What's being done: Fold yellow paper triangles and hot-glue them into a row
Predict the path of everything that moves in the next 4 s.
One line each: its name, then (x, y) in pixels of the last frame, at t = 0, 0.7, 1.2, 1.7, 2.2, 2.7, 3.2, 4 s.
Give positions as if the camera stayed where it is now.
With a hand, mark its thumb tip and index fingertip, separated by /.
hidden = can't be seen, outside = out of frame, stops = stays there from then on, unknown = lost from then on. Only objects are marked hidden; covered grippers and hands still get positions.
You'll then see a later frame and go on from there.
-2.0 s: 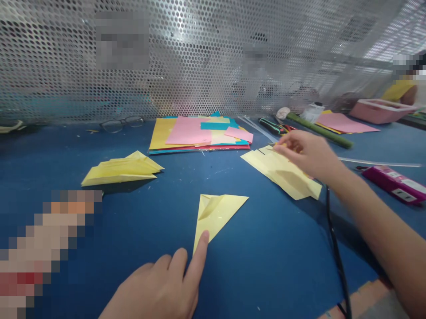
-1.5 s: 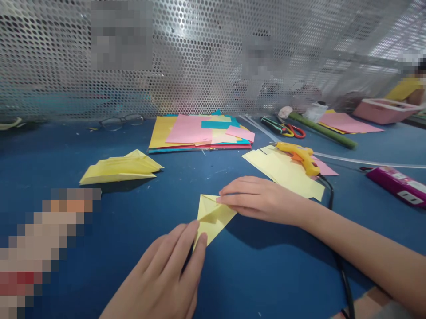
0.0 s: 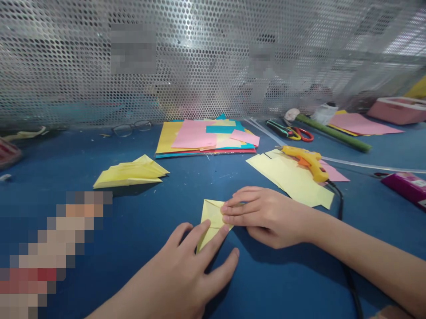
folded yellow paper triangle: (215, 220) (213, 220) (209, 220) (213, 230) (217, 219) (227, 192) (237, 174) (236, 199)
stack of folded yellow paper triangles: (132, 173) (132, 173) (134, 171) (176, 205) (163, 216) (158, 219) (150, 237) (150, 237)
folded yellow paper triangle: hidden hidden hidden hidden hidden hidden (191, 182) (217, 213)
left hand: (212, 288)/(234, 256) (186, 266)/(215, 243) (135, 178)/(131, 171) (172, 213)/(172, 198) (187, 202)/(182, 193) (187, 201)/(185, 192) (199, 174)/(194, 171) (219, 197)/(210, 198)
right hand: (243, 224)/(222, 225) (236, 240)/(213, 223) (235, 249)/(213, 227) (233, 271)/(228, 236) (232, 259)/(240, 236) (238, 208)/(249, 208) (248, 172)/(245, 174) (245, 204)/(231, 173)

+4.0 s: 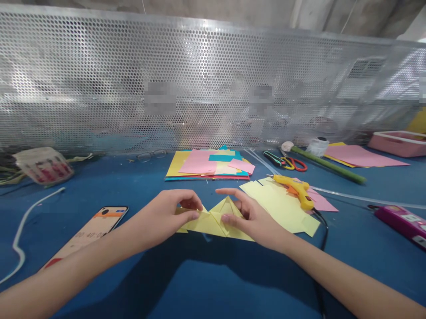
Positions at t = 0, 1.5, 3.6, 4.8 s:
folded yellow paper triangle: (228, 221) (237, 228) (219, 251) (221, 252)
folded yellow paper triangle: (202, 223) (205, 246) hidden (193, 268)
left hand: (203, 211)/(199, 212) (206, 245)/(200, 247) unknown
right hand: (219, 216)/(215, 194) (225, 222)/(228, 216) (227, 245)/(231, 247) (222, 246)/(223, 249)

